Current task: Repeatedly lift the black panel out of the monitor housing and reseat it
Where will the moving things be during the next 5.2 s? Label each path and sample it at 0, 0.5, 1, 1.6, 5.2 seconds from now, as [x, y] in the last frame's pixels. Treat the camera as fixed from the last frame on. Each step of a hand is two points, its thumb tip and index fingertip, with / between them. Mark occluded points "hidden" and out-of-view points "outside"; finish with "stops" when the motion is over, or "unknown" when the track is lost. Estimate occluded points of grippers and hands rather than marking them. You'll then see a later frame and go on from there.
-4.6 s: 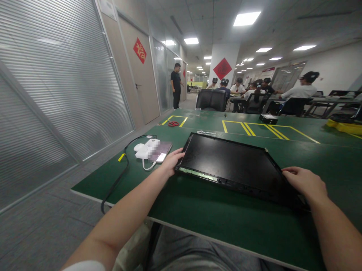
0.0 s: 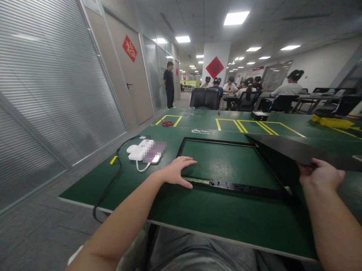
flat black panel: [303, 151] [296, 149] [290, 147] [252, 142] [224, 159]
left hand: [192, 190]/[198, 163] [193, 189]/[198, 165] [194, 169]/[196, 161] [179, 146]/[182, 147] [183, 159]/[181, 156]

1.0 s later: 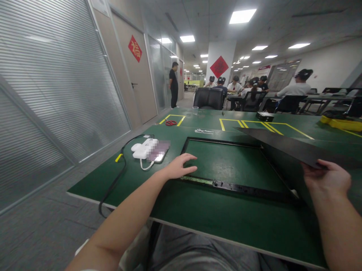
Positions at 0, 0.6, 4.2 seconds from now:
flat black panel: [297, 149] [257, 143] [228, 160]
left hand: [197, 169]/[199, 161] [182, 145]/[186, 147] [186, 159]/[184, 155]
right hand: [317, 164]/[325, 159] [318, 162]/[320, 157] [280, 166]/[278, 167]

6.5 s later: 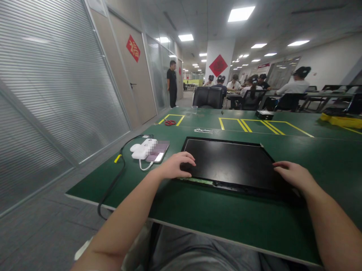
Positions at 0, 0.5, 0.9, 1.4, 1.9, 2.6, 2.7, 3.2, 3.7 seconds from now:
left hand: [191, 176]/[195, 168] [188, 176]/[194, 169] [188, 169]/[191, 164] [181, 161]/[179, 159] [178, 162]/[185, 160] [182, 153]/[182, 147] [182, 153]/[181, 147] [187, 152]/[186, 147] [187, 153]/[188, 147]

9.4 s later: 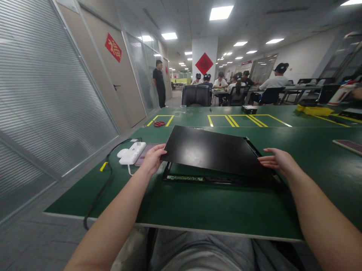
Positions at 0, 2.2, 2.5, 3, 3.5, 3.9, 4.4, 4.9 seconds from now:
flat black panel: [214, 151] [215, 156] [215, 155] [215, 156] [215, 157] [215, 157] [212, 158] [212, 156]
left hand: [167, 153]/[167, 146] [176, 158]/[174, 150] [177, 158]/[175, 151] [176, 157]/[175, 151] [173, 159]/[174, 150] [171, 159]/[169, 155] [169, 160]/[171, 157] [173, 157]/[172, 151]

